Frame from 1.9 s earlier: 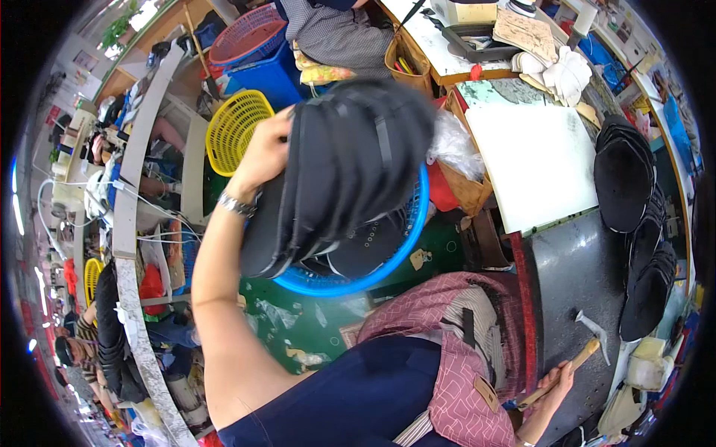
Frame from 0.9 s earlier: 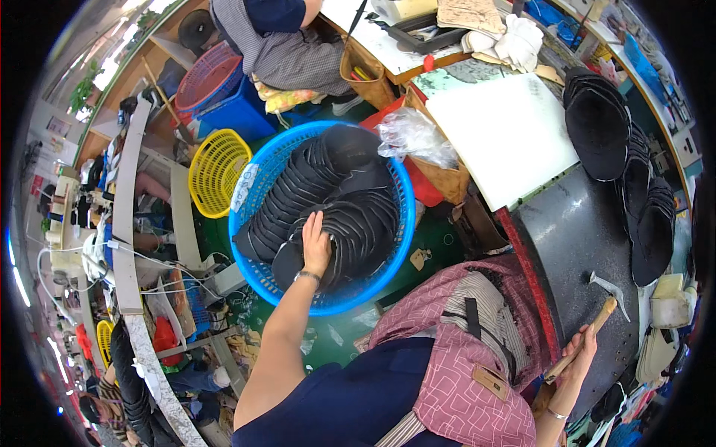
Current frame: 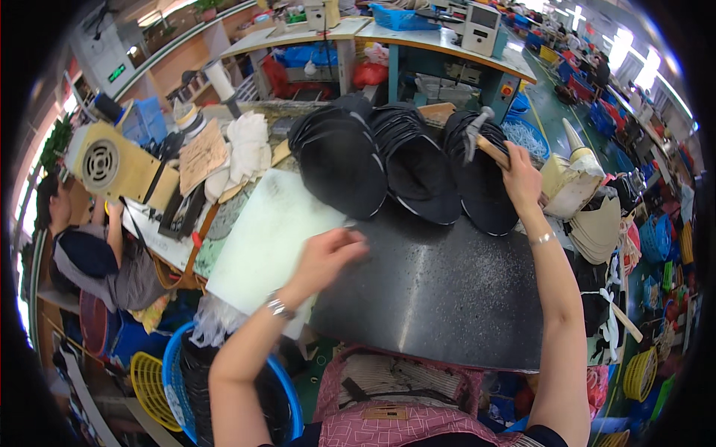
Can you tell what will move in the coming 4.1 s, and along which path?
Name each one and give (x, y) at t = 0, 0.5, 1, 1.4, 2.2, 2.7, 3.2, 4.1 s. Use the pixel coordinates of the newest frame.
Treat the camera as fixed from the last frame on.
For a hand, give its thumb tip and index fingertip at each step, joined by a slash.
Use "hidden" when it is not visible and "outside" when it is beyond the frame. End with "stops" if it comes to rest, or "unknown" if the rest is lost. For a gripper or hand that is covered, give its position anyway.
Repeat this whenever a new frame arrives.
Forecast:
wooden-handled hammer: (487, 145) (487, 228) (439, 286) (497, 332) (520, 305) (514, 300) (513, 305) (564, 294)
metal punch rod: hidden (390, 271) (380, 299) (396, 294) (404, 290) (406, 282) (410, 275) (432, 277)
black cap: (488, 190) (512, 208) (423, 320) (423, 313) stops
left hand: (360, 247)/(360, 245) (397, 274)/(398, 270) (392, 308)/(390, 303) (401, 304)/(399, 298) (408, 299)/(404, 296) (412, 292)/(409, 289) (415, 285)/(413, 282) (431, 287)/(426, 281)
right hand: (505, 161)/(507, 151) (523, 242)/(526, 232) (463, 304)/(470, 293) (490, 353)/(497, 337) (496, 331)/(504, 325) (501, 327)/(505, 318) (499, 327)/(505, 313) (519, 327)/(524, 318)

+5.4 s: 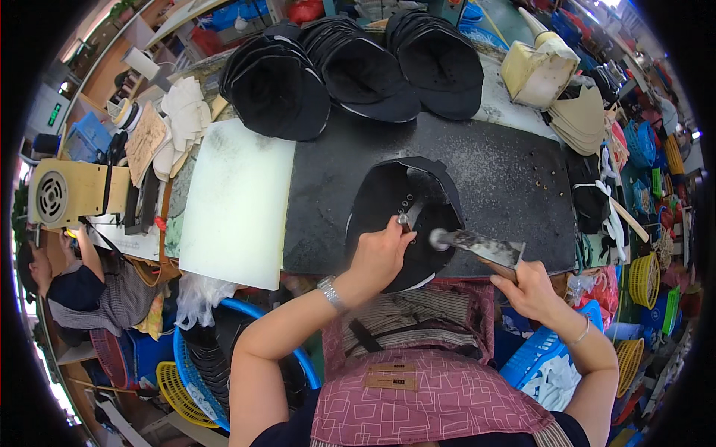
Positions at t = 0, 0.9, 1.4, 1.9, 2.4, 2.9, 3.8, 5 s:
wooden-handled hammer: (496, 258) (507, 236) (498, 241) (542, 223) (492, 259) (647, 266) (416, 25) (489, 186)
metal punch rod: (403, 221) (396, 201) (414, 199) (421, 199) (417, 186) (437, 199) (168, 188) (390, 205)
black cap: (404, 223) (404, 223) (404, 223) (404, 223) (404, 223) (404, 223) (204, 202) (203, 187)
black cap: (440, 73) (440, 73) (440, 73) (440, 73) (440, 73) (440, 73) (436, 73) (418, 215)
left hand: (409, 231)/(406, 226) (410, 209)/(406, 209) (419, 212)/(414, 209) (426, 210)/(423, 203) (427, 194)/(423, 193) (437, 208)/(435, 202) (180, 188)/(174, 195) (396, 217)/(392, 213)
right hand: (494, 281)/(502, 270) (500, 261)/(504, 244) (501, 269)/(509, 259) (528, 251)/(529, 238) (493, 278)/(506, 273) (570, 259)/(564, 259) (441, 35)/(442, 28) (491, 223)/(494, 214)

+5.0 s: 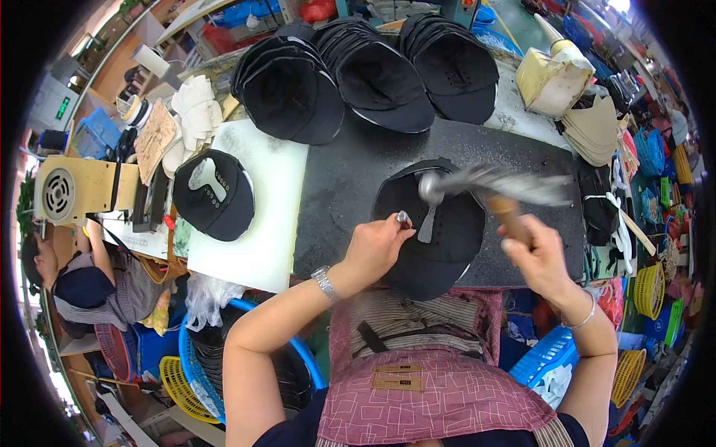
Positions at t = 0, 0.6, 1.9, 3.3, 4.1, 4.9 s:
wooden-handled hammer: (503, 206) (636, 199) (507, 218) (498, 267) (546, 252) (535, 240)
metal punch rod: (403, 219) (405, 212) (433, 195) (418, 220) (446, 225) (450, 216)
left hand: (409, 231)/(405, 227) (408, 223)/(401, 216) (422, 200)/(416, 195) (425, 229)/(422, 226) (444, 227)/(437, 222) (443, 220)/(438, 214)
right hand: (504, 243)/(507, 233) (573, 227)/(566, 229) (513, 239)/(522, 235) (503, 288)/(513, 284) (532, 268)/(533, 267) (535, 265)/(535, 256)

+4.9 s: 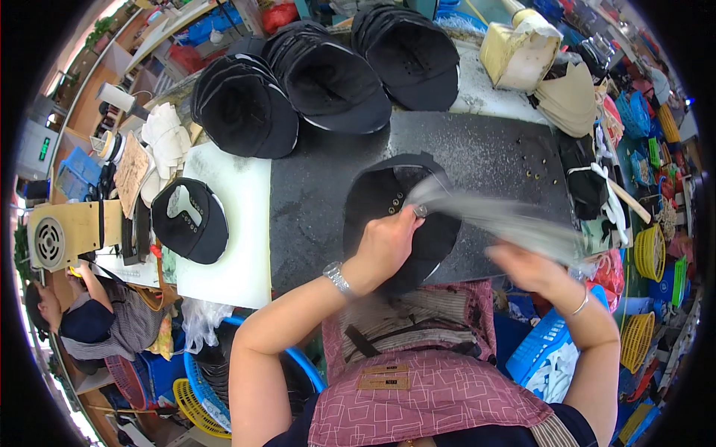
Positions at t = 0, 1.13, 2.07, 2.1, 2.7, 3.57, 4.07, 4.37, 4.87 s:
wooden-handled hammer: (509, 229) (506, 223) (501, 224) (495, 218) (360, 131) (472, 261) (470, 249) (509, 191) (487, 226)
metal punch rod: (420, 212) (418, 199) (430, 193) (418, 186) (390, 203) (348, 227) (372, 238) (352, 220) (348, 216)
black cap: (403, 225) (403, 225) (403, 225) (403, 225) (244, 245) (185, 231) stops
black cap: (338, 87) (338, 87) (338, 87) (338, 87) (338, 91) (387, 235) stops
left hand: (413, 218)/(407, 211) (417, 203)/(413, 201) (425, 210)/(422, 203) (421, 203)/(418, 195) (215, 208)/(210, 208) (356, 237)/(355, 234) (374, 248)/(369, 243) (362, 228)/(358, 224) (357, 220)/(356, 219)
right hand: (511, 256)/(512, 246) (488, 253)/(495, 240) (506, 247)/(505, 241) (500, 242)/(500, 233) (382, 141)/(376, 114) (469, 288)/(472, 268) (470, 265)/(467, 261) (486, 236)/(490, 233) (474, 255)/(481, 252)

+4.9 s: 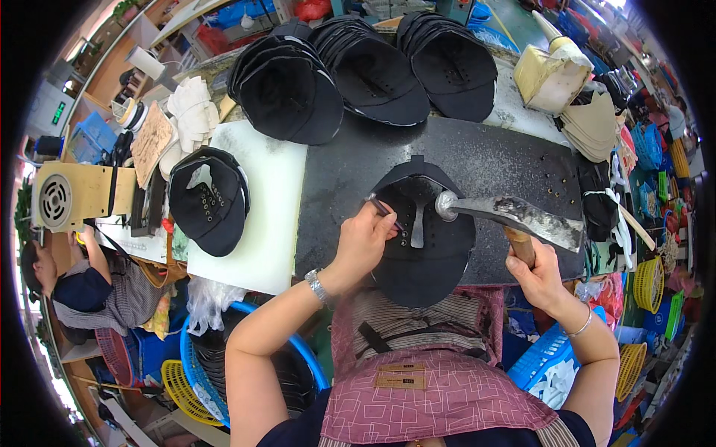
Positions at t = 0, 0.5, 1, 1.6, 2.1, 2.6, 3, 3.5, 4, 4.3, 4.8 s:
wooden-handled hammer: (518, 232) (592, 239) (598, 227) (530, 205) (492, 274) (513, 268) (605, 244) (525, 236) (502, 233) (553, 219) (512, 244)
metal punch rod: (383, 210) (411, 217) (418, 203) (423, 193) (412, 226) (429, 243) (416, 221) (412, 205) (413, 199) (421, 202) (420, 187)
left hand: (392, 215)/(389, 214) (407, 223)/(402, 216) (412, 211)/(406, 207) (415, 203)/(411, 196) (421, 230)/(423, 226) (432, 247)/(428, 244) (426, 232)/(420, 229) (424, 214)/(421, 213) (427, 213)/(423, 209) (429, 211)/(425, 209) (430, 197)/(426, 197)
right hand: (505, 259)/(509, 257) (527, 247)/(519, 236) (532, 239)/(530, 236) (513, 238)/(516, 232) (495, 298)/(506, 292) (517, 293)/(516, 277) (552, 279)/(556, 274) (518, 265)/(526, 264) (502, 263)/(515, 260) (539, 258)/(542, 259) (510, 268)/(519, 261)

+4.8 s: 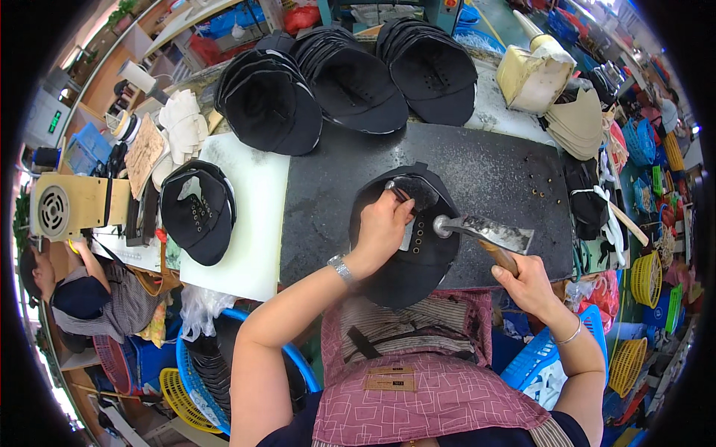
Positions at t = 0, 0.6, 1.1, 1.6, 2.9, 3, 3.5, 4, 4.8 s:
wooden-handled hammer: (493, 246) (508, 239) (470, 242) (488, 279) (515, 262) (491, 266) (458, 296) (463, 252) (496, 195)
metal punch rod: (399, 193) (420, 202) (392, 196) (354, 168) (390, 193) (392, 195) (347, 227) (370, 237) (354, 213)
black cap: (405, 236) (405, 236) (405, 236) (378, 234) (196, 235) stops
black cap: (273, 110) (273, 110) (273, 110) (273, 110) (370, 238) (378, 242) stops
left hand: (409, 203)/(406, 203) (423, 214)/(420, 209) (404, 205)/(406, 203) (350, 197)/(342, 188) (366, 186)/(363, 183) (373, 201)/(372, 197) (359, 234)/(357, 232) (369, 242)/(365, 236) (363, 221)/(359, 219)
right hand: (491, 271)/(501, 263) (502, 264)/(508, 258) (473, 263)/(487, 259) (471, 302)/(480, 288) (490, 281)/(488, 269) (483, 282)/(480, 271) (461, 310)/(460, 294) (454, 274)/(455, 268) (474, 241)/(483, 240)

